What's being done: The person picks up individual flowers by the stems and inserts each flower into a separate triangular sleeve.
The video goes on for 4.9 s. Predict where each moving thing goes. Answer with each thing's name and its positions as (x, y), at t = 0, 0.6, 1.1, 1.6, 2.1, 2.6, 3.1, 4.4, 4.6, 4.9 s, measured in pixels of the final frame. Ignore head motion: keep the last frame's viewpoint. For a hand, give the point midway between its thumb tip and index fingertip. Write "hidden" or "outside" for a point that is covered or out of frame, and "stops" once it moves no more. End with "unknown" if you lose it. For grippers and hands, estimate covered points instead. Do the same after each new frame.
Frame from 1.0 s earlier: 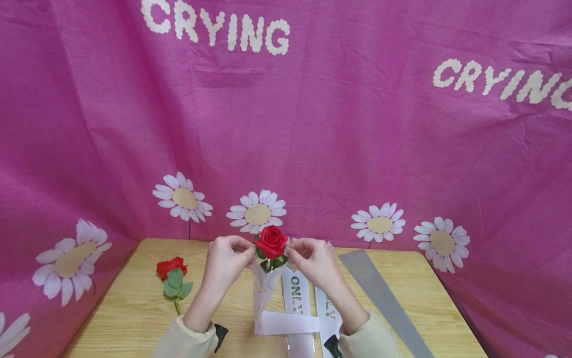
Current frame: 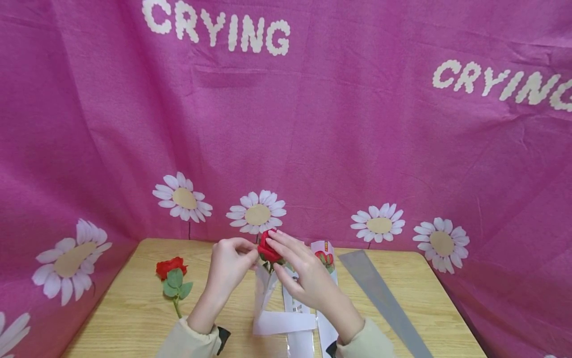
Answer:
red rose with green stem: (268, 254) (265, 256) (265, 257) (263, 259) (265, 259) (270, 259) (269, 264) (262, 241) (270, 234) (260, 235)
pink "ONLY" flower sleeve: (260, 300) (249, 298) (241, 298) (238, 299) (241, 299) (238, 299) (237, 298) (253, 288) stops
left hand: (262, 246) (261, 240) (264, 237) (269, 238) (271, 240) (271, 239) (267, 240) (250, 261) (255, 276) (256, 284)
right hand: (275, 249) (272, 255) (269, 259) (268, 263) (272, 264) (281, 255) (289, 247) (274, 250) (278, 248) (275, 245)

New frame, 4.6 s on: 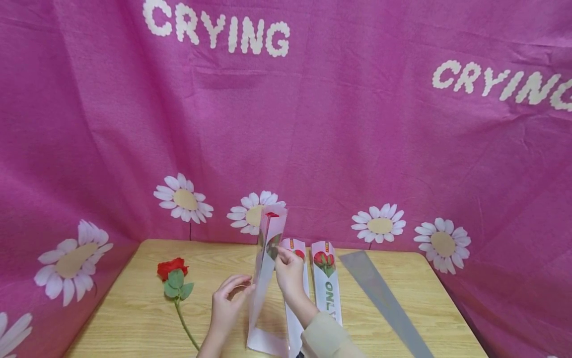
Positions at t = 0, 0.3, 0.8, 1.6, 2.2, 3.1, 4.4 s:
red rose with green stem: (271, 235) (261, 236) (264, 243) (265, 257) stops
pink "ONLY" flower sleeve: (260, 286) (258, 289) (263, 290) (264, 300) stops
left hand: (255, 277) (256, 285) (258, 288) (261, 293) (261, 295) (265, 285) (397, 328)
right hand: (279, 249) (276, 246) (281, 259) (278, 279) (279, 287) (286, 292) (393, 312)

